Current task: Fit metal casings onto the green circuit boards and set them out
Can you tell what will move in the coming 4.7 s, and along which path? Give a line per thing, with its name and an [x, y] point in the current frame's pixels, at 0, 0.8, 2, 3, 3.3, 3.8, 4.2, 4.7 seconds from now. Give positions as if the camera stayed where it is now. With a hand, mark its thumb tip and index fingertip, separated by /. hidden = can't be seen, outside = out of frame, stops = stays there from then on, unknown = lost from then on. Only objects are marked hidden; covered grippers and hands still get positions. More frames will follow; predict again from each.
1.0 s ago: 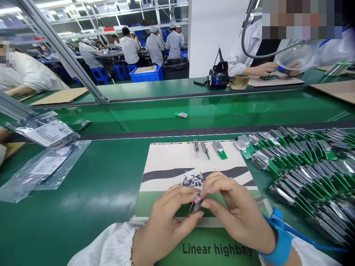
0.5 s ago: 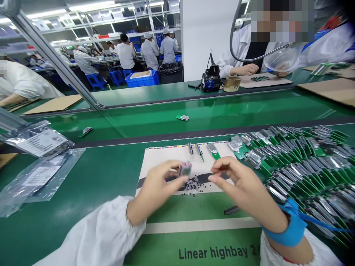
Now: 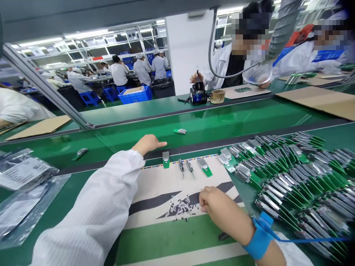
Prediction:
green circuit board with metal casing: [180, 132] [166, 155] [181, 244] [179, 247] [180, 246] [179, 247] stops
left hand: [166, 142]/[164, 143] [171, 145]/[172, 149] [191, 261]/[197, 233] [192, 262]/[199, 237] [192, 263]/[199, 236] [192, 264]/[199, 234] [191, 260]/[198, 234] [191, 261]/[198, 232]
right hand: [211, 206]/[205, 212] [202, 198]/[199, 207] [192, 233]/[182, 240] [196, 236]/[187, 251] [199, 238]/[188, 253] [194, 238]/[191, 247] [190, 241]/[189, 237] [191, 237]/[188, 233]

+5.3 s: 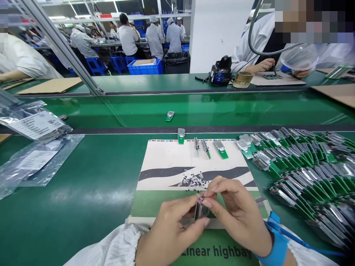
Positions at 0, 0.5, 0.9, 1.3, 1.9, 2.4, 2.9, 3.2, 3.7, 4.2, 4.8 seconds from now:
green circuit board with metal casing: [201, 208] [168, 146] [164, 146] stops
green circuit board with metal casing: [170, 116] [170, 116] [170, 116] [209, 104] [202, 185] [201, 196] [202, 204] [202, 205] [202, 205] [201, 203] [201, 202]
left hand: [205, 222]/[212, 210] [172, 144]/[168, 149] [183, 112]/[180, 113] [209, 98]/[205, 102] [202, 180]/[199, 165] [203, 203]/[203, 190] [211, 227]/[207, 203] [211, 227]/[207, 205] [212, 228]/[208, 207] [210, 225]/[208, 202] [210, 225]/[210, 202]
right hand: [208, 201]/[210, 198] [218, 176]/[218, 177] [216, 181]/[213, 189] [217, 180]/[213, 184] [220, 184]/[220, 193] [220, 191]/[217, 194] [224, 204]/[214, 203] [220, 205]/[219, 208] [219, 209]/[219, 210] [215, 203]/[217, 200] [214, 201]/[215, 193]

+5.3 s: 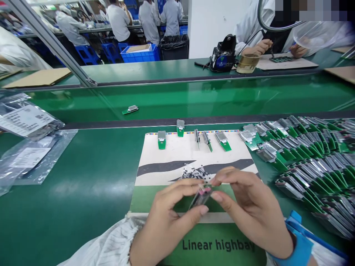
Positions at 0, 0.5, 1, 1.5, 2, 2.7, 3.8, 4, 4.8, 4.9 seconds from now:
green circuit board with metal casing: [200, 198] [151, 167] stops
green circuit board with metal casing: [131, 109] [131, 109] [149, 106] [157, 121] [188, 179] [187, 181] [198, 203] stops
left hand: [206, 207]/[209, 192] [154, 159]/[151, 162] [155, 105]/[153, 102] [163, 124]/[157, 116] [192, 169]/[186, 156] [197, 179]/[192, 169] [205, 203]/[204, 193] [205, 204]/[206, 194] [206, 211]/[208, 198] [205, 211]/[209, 198]
right hand: [217, 190]/[216, 183] [208, 177]/[208, 184] [213, 173]/[209, 178] [207, 184]/[207, 187] [211, 182]/[207, 191] [208, 181]/[202, 187] [218, 196]/[205, 199] [219, 200]/[204, 202] [227, 214]/[208, 206] [223, 213]/[206, 206]

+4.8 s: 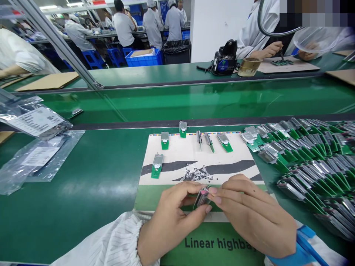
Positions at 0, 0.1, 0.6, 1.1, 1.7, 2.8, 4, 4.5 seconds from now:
green circuit board with metal casing: [201, 198] [201, 198] [202, 198] [202, 198] [203, 199] [173, 171] [169, 173] [169, 173]
green circuit board with metal casing: [77, 113] [77, 113] [77, 113] [77, 113] [77, 113] [77, 113] [136, 102] hidden
left hand: [208, 209]/[210, 196] [208, 209]/[211, 196] [207, 208]/[211, 195] [211, 210]/[210, 195] [211, 212]/[209, 196] [173, 171]/[173, 163] [144, 107]/[140, 101] [205, 189]/[207, 179]
right hand: [228, 209]/[210, 201] [224, 208]/[208, 201] [226, 206]/[211, 205] [220, 195]/[211, 197] [221, 196]/[224, 195] [207, 182]/[204, 190] [215, 176]/[210, 179] [228, 188]/[230, 196]

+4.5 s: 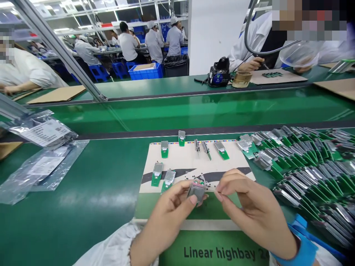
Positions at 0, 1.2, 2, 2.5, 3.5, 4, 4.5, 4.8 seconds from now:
green circuit board with metal casing: hidden [194, 186] [197, 185] [199, 190] [199, 192] [200, 192] [199, 195] [201, 196]
left hand: [201, 195]/[203, 186] [205, 216]/[208, 202] [204, 218]/[209, 199] [208, 222]/[211, 201] [208, 228]/[209, 205] [209, 228]/[208, 203] [209, 233]/[209, 207] [213, 234]/[215, 207]
right hand: [223, 194]/[223, 201] [220, 205]/[211, 207] [221, 207]/[213, 208] [221, 207]/[220, 218] [219, 205]/[224, 214] [217, 206]/[224, 209] [220, 206]/[223, 202] [218, 206]/[222, 202]

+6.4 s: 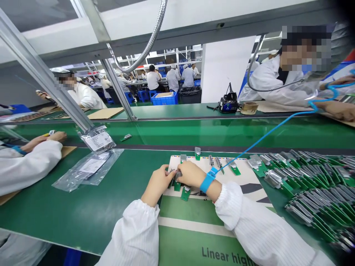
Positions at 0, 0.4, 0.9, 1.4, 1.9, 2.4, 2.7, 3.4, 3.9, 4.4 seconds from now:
green circuit board with metal casing: [184, 158] [184, 158] [184, 158] [184, 158] [184, 158] [184, 158] [184, 158] [184, 158] [186, 164] [182, 176]
green circuit board with metal casing: [186, 192] [186, 192] [186, 192] [186, 192] [186, 192] [187, 187] [181, 177] [178, 178] stops
green circuit board with metal casing: [126, 137] [126, 137] [126, 137] [126, 137] [126, 137] [126, 137] [126, 137] [126, 137] [170, 136] [163, 136]
left hand: [175, 171]/[172, 170] [172, 171]/[171, 170] [176, 175]/[174, 169] [175, 174]/[174, 169] [175, 172]/[174, 170] [175, 173]/[173, 170] [175, 173]/[174, 170] [165, 160]/[163, 158] [173, 137]/[172, 134] [165, 135]/[163, 132]
right hand: [176, 178]/[178, 174] [173, 175]/[175, 172] [175, 169]/[177, 165] [173, 173]/[175, 169] [170, 170]/[171, 167] [185, 184]/[187, 180] [177, 176]/[179, 172] [185, 161]/[185, 156] [183, 163]/[184, 158] [181, 170]/[182, 165]

